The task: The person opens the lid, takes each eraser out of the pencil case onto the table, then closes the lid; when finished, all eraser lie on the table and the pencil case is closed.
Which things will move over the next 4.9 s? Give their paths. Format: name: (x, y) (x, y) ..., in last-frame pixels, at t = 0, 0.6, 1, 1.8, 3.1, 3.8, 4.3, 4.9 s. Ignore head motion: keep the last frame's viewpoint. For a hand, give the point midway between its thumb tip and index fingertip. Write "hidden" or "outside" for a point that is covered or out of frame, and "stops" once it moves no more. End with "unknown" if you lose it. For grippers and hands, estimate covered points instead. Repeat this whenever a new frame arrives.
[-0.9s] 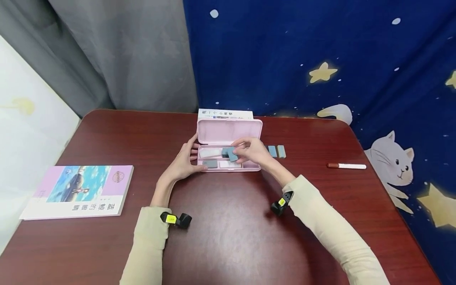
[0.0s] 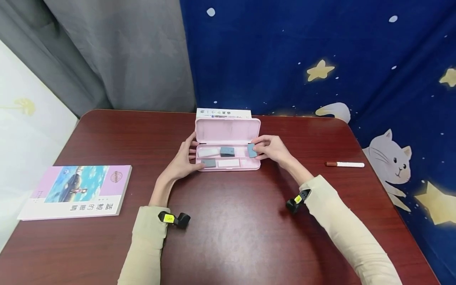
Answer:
blue eraser: (252, 150) (270, 147) (284, 145) (288, 150) stops
right hand: (249, 146) (267, 142) (282, 140) (286, 146) (285, 147) (285, 146) (289, 148) (261, 145)

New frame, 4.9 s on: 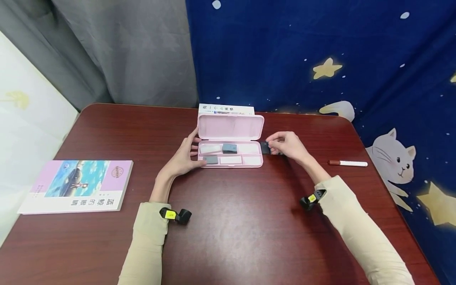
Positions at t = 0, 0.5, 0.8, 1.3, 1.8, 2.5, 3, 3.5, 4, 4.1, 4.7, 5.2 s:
blue eraser: (229, 147) (229, 147) (229, 147) (227, 147) (230, 145) (239, 145) (248, 140) (257, 144) (269, 144) (273, 144) (291, 146) (299, 149)
right hand: (264, 143) (230, 141) (223, 142) (220, 147) (223, 142) (233, 140) (242, 136) (253, 139) (266, 140) (270, 139) (287, 141) (296, 144)

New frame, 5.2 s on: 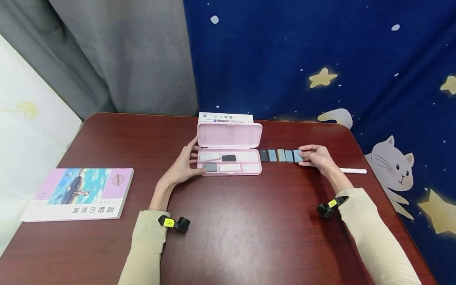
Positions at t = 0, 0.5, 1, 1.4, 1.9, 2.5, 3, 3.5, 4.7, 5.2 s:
right hand: (295, 151) (294, 152) (295, 153) (295, 152) (297, 152) (278, 147) (245, 149) (222, 151) (218, 158) (222, 153)

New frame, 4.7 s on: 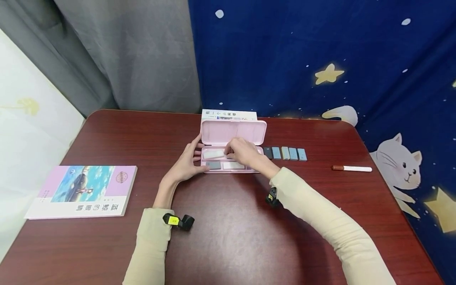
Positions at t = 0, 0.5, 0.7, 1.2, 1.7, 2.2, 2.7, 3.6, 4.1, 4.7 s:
black eraser: (230, 156) (233, 155) (235, 152) (242, 147) (255, 153) (269, 156) (272, 168) stops
right hand: (222, 155) (226, 150) (227, 147) (236, 142) (251, 147) (265, 151) (271, 162) stops

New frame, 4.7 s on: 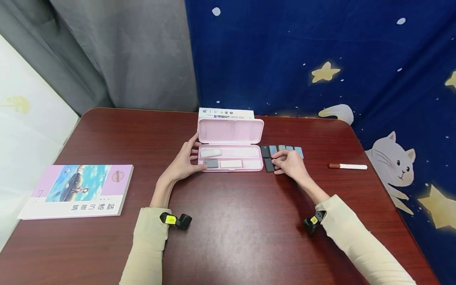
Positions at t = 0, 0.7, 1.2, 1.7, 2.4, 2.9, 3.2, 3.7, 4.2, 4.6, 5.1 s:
right hand: (269, 160) (269, 162) (271, 158) (254, 152) (224, 161) (222, 163) (222, 163) (222, 163) (222, 162) (224, 155) (227, 149)

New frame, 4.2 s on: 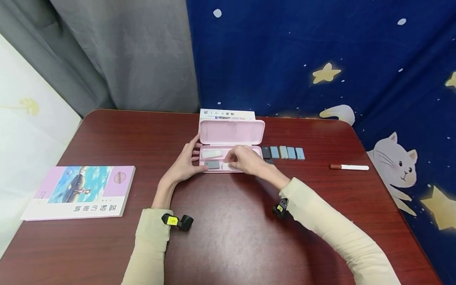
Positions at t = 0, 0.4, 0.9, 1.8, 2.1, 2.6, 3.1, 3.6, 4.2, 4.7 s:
white rectangular eraser: (228, 165) (233, 161) (237, 158) (241, 159) (245, 159) (255, 160) (267, 162) (279, 167) (282, 169) (282, 169)
right hand: (223, 164) (225, 156) (228, 150) (237, 152) (241, 152) (251, 153) (265, 156) (278, 160) (280, 163) (279, 165)

